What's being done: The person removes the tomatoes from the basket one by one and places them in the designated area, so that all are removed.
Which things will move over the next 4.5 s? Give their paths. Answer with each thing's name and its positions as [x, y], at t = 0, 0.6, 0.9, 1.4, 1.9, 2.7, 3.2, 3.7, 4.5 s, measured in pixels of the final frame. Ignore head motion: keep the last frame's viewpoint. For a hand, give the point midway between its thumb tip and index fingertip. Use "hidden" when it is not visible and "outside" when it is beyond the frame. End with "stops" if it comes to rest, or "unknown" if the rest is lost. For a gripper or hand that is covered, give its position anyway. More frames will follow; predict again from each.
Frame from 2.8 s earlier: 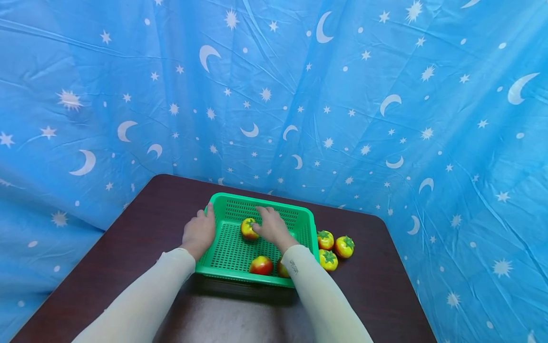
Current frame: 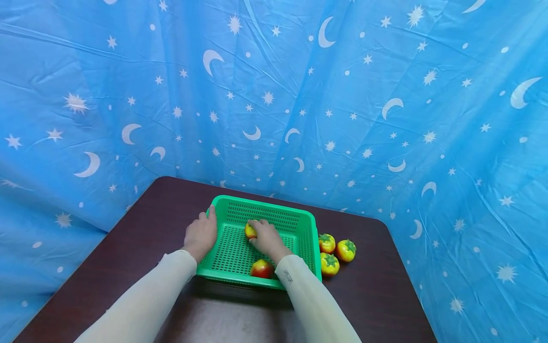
yellow-red tomato: [253, 231] [257, 222] [262, 220] [272, 222] [285, 221] [305, 228] [319, 237] [326, 244] [337, 256]
right hand: [242, 231] [246, 223] [251, 221] [261, 223] [273, 222] [295, 229] [309, 236] [317, 242] [327, 255]

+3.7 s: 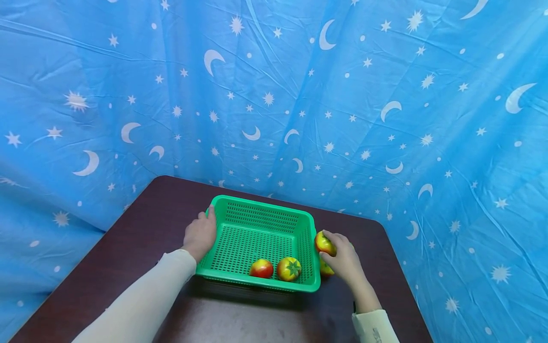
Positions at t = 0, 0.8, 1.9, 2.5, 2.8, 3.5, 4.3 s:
yellow-red tomato: [325, 244] [336, 256] [338, 272] [336, 282] [334, 286] stops
right hand: [316, 243] [326, 255] [327, 273] [326, 282] [323, 287] [321, 289] [325, 284]

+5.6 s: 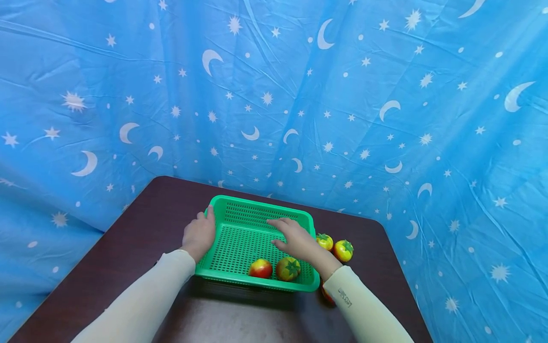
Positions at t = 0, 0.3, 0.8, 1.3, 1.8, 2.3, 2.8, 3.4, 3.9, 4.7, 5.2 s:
yellow-red tomato: [261, 269] [261, 269] [261, 269] [261, 269] [254, 269] [253, 268] [254, 268] [257, 268] [256, 268] [256, 268] [262, 248]
right hand: [262, 233] [256, 235] [249, 252] [244, 261] [245, 270] [244, 268] [243, 269] [245, 267] [246, 269] [247, 270] [254, 248]

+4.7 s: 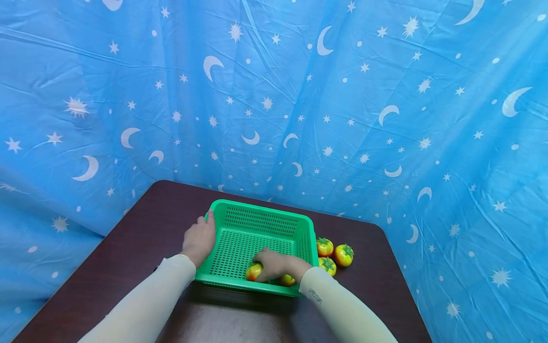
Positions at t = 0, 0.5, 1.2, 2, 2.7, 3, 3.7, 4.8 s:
yellow-red tomato: [256, 272] [263, 252] [291, 239] [327, 248] [350, 266] [356, 274] [356, 283] [353, 290]
right hand: [247, 275] [254, 252] [283, 239] [320, 248] [344, 267] [349, 274] [349, 284] [346, 289]

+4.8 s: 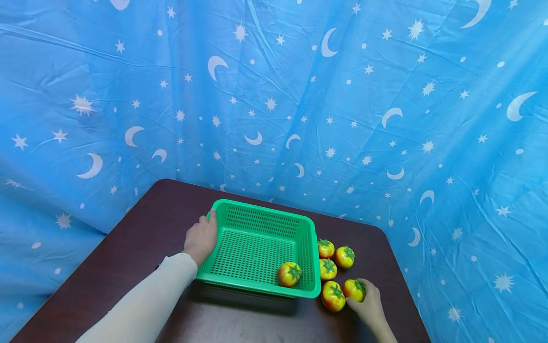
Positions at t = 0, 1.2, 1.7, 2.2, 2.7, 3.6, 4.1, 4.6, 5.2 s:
right hand: [347, 291] [348, 293] [349, 291] [353, 278] [344, 259] unknown

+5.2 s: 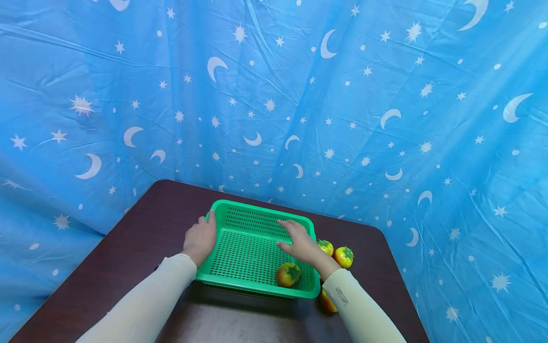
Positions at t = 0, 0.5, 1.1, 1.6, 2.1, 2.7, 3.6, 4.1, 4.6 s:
right hand: [271, 232] [268, 239] [266, 249] [265, 260] [267, 272] [271, 279] [269, 275] [272, 273] [273, 268]

